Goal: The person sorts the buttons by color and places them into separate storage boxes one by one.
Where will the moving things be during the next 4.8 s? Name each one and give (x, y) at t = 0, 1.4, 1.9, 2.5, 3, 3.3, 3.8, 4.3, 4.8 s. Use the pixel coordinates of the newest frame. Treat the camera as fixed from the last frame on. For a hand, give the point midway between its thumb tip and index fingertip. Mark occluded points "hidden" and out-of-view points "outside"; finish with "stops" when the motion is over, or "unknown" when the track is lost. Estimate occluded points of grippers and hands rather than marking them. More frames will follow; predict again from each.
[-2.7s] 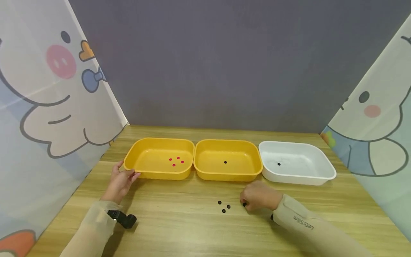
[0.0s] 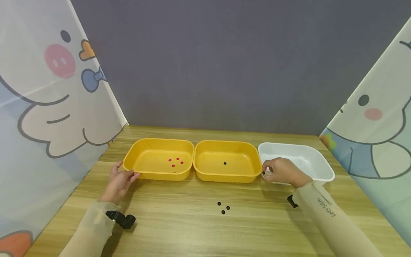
small black button: (263, 173) (278, 160) (282, 155) (285, 153) (283, 153) (285, 154) (285, 153) (283, 166) (283, 166)
right hand: (267, 177) (282, 165) (286, 160) (290, 157) (286, 158) (288, 159) (289, 158) (291, 157) (284, 157)

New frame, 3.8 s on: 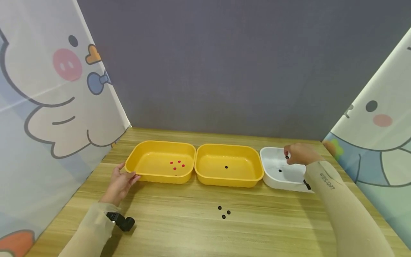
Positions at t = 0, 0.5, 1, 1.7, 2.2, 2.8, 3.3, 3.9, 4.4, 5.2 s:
small black button: (287, 157) (285, 171) stops
right hand: (291, 162) (294, 162) (286, 161) (265, 165) (254, 177) (240, 200) (233, 214) (231, 215) (233, 218) (236, 218)

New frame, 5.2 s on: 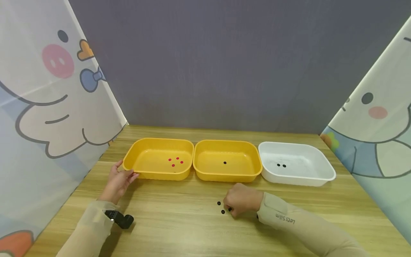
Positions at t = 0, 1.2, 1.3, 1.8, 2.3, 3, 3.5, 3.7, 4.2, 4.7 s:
small black button: (230, 209) (233, 202) (231, 198) (230, 190) (230, 183) (234, 176) (237, 170) (240, 169) (247, 165) (250, 164)
right hand: (235, 214) (235, 209) (235, 205) (232, 194) (232, 188) (237, 181) (241, 175) (244, 173) (251, 168) (253, 167)

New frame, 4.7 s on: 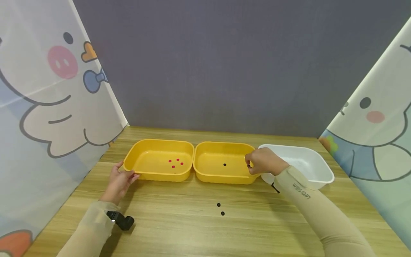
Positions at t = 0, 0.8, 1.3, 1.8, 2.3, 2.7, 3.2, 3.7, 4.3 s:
small black button: (249, 166) (270, 160) (280, 158) (284, 159) (288, 157) (286, 155) (284, 152) (279, 164) (279, 164)
right hand: (253, 169) (274, 164) (284, 163) (288, 164) (294, 162) (292, 160) (289, 157) (288, 156) (283, 155)

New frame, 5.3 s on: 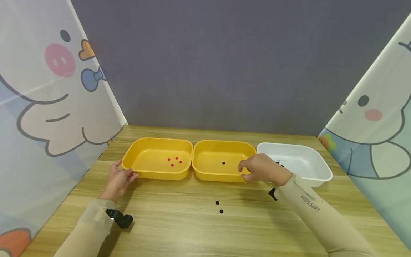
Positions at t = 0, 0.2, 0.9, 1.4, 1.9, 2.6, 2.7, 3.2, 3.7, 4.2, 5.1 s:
small black button: (222, 211) (222, 211) (222, 211) (222, 211) (221, 211) (220, 210) (219, 209) (219, 209) (218, 201) (223, 195) (247, 174)
right hand: (243, 177) (237, 187) (224, 216) (223, 213) (223, 213) (223, 212) (223, 212) (223, 212) (221, 205) (225, 198) (250, 177)

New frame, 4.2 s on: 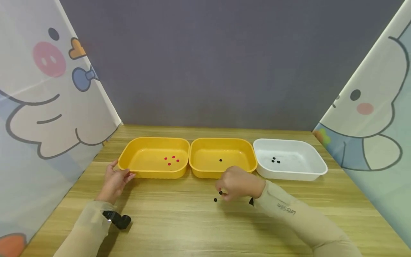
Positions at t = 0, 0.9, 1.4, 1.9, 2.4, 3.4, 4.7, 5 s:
small black button: (221, 193) (244, 170) (247, 168) (255, 168) (257, 167) (270, 155) (272, 147) (272, 146)
right hand: (223, 196) (247, 174) (251, 172) (260, 171) (262, 171) (275, 159) (276, 152) (276, 151)

